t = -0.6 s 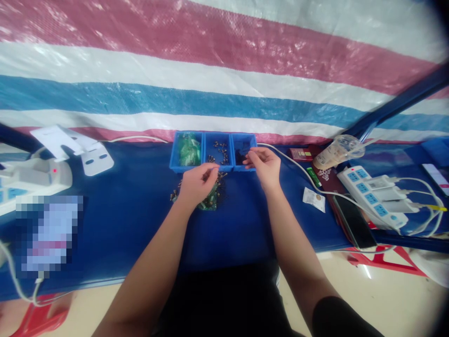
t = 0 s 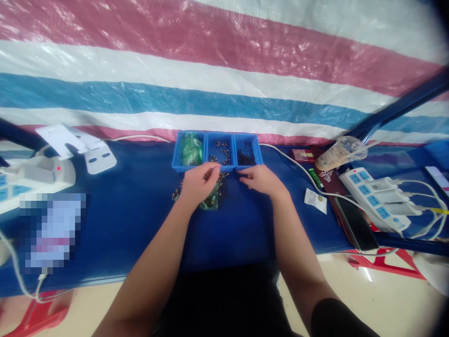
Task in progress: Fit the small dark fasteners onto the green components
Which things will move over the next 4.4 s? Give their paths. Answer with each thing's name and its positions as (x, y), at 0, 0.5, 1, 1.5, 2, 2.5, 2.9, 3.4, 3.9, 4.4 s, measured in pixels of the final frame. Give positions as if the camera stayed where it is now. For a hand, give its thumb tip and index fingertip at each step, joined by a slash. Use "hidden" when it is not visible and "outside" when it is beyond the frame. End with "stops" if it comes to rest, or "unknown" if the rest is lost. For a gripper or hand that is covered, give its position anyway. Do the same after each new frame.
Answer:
left hand: (218, 170)/(220, 168) (218, 171)/(220, 168) (225, 177)/(226, 172) (219, 174)/(219, 173) stops
right hand: (243, 180)/(236, 175) (241, 180)/(237, 178) (231, 178)/(230, 177) (229, 174)/(229, 168) (228, 173)/(228, 167) (226, 175)/(225, 167) (226, 175)/(227, 168) stops

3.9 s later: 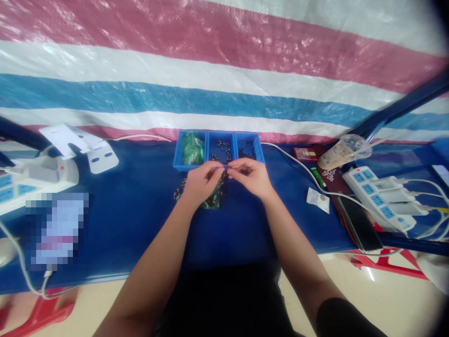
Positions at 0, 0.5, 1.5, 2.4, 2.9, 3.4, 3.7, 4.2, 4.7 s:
small dark fastener: (226, 168) (226, 168) (227, 168) (226, 168) (227, 169) (227, 168) (227, 166) (231, 164) (252, 150)
right hand: (228, 173)/(229, 167) (229, 173)/(231, 168) (228, 173)/(230, 167) (228, 173)/(230, 168) (228, 173)/(228, 170) (227, 170)/(229, 168) (229, 168)/(229, 163) (234, 164)/(235, 163) (256, 151)/(256, 148)

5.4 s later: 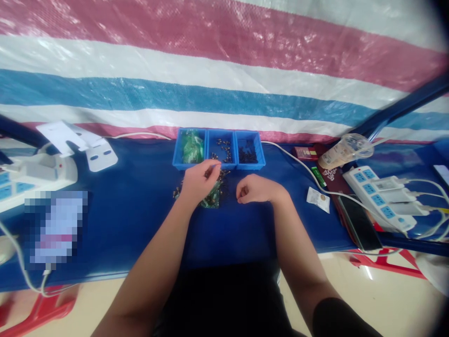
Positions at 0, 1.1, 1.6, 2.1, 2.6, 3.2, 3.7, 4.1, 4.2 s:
right hand: (242, 202)/(240, 201) (230, 173)/(230, 168) stops

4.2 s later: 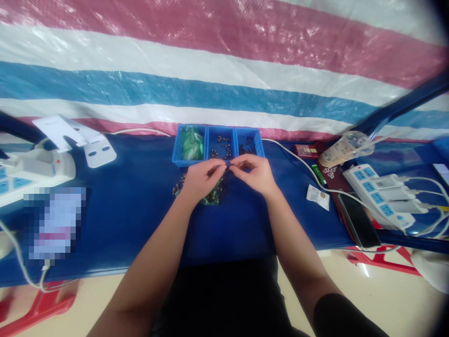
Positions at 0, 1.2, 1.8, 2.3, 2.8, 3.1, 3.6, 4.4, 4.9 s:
small dark fastener: (228, 166) (227, 165) (228, 162) (255, 150) hidden hidden hidden hidden hidden
small dark fastener: hidden hidden hidden hidden hidden hidden (231, 172) (230, 164) (229, 162)
right hand: (231, 169)/(231, 164) (225, 165)/(226, 167) (229, 165)/(229, 163) (255, 148)/(254, 149) (248, 156)/(246, 158) (236, 183)/(228, 181) (233, 177)/(232, 177) (233, 165)/(232, 163) (233, 164)/(232, 161)

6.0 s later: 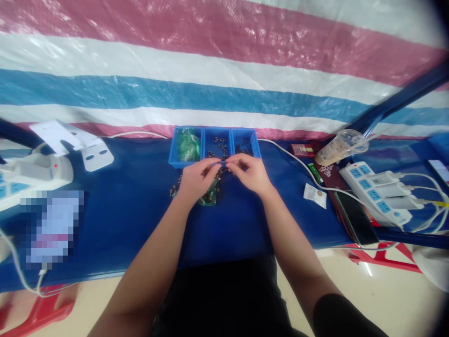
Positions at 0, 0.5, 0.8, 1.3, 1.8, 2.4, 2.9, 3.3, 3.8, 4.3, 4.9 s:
right hand: (229, 165)/(228, 163) (231, 160)/(230, 162) (227, 164)/(226, 160) (229, 164)/(227, 164) (227, 164)/(225, 162) (225, 163)/(225, 164) (225, 166)/(225, 161) (224, 167)/(225, 160) (231, 160)/(231, 157) (250, 144)/(247, 141) (228, 187)/(227, 184)

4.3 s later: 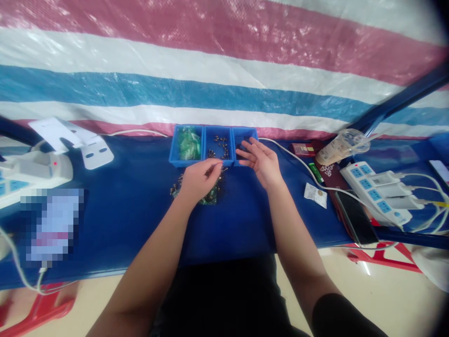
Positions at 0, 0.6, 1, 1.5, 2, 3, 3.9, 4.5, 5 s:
right hand: (251, 144)/(247, 141) (228, 187)/(227, 184) (232, 186)/(231, 188) (231, 186)/(232, 187) (230, 168)/(230, 170) (224, 165)/(220, 165) (226, 165)/(226, 163) stops

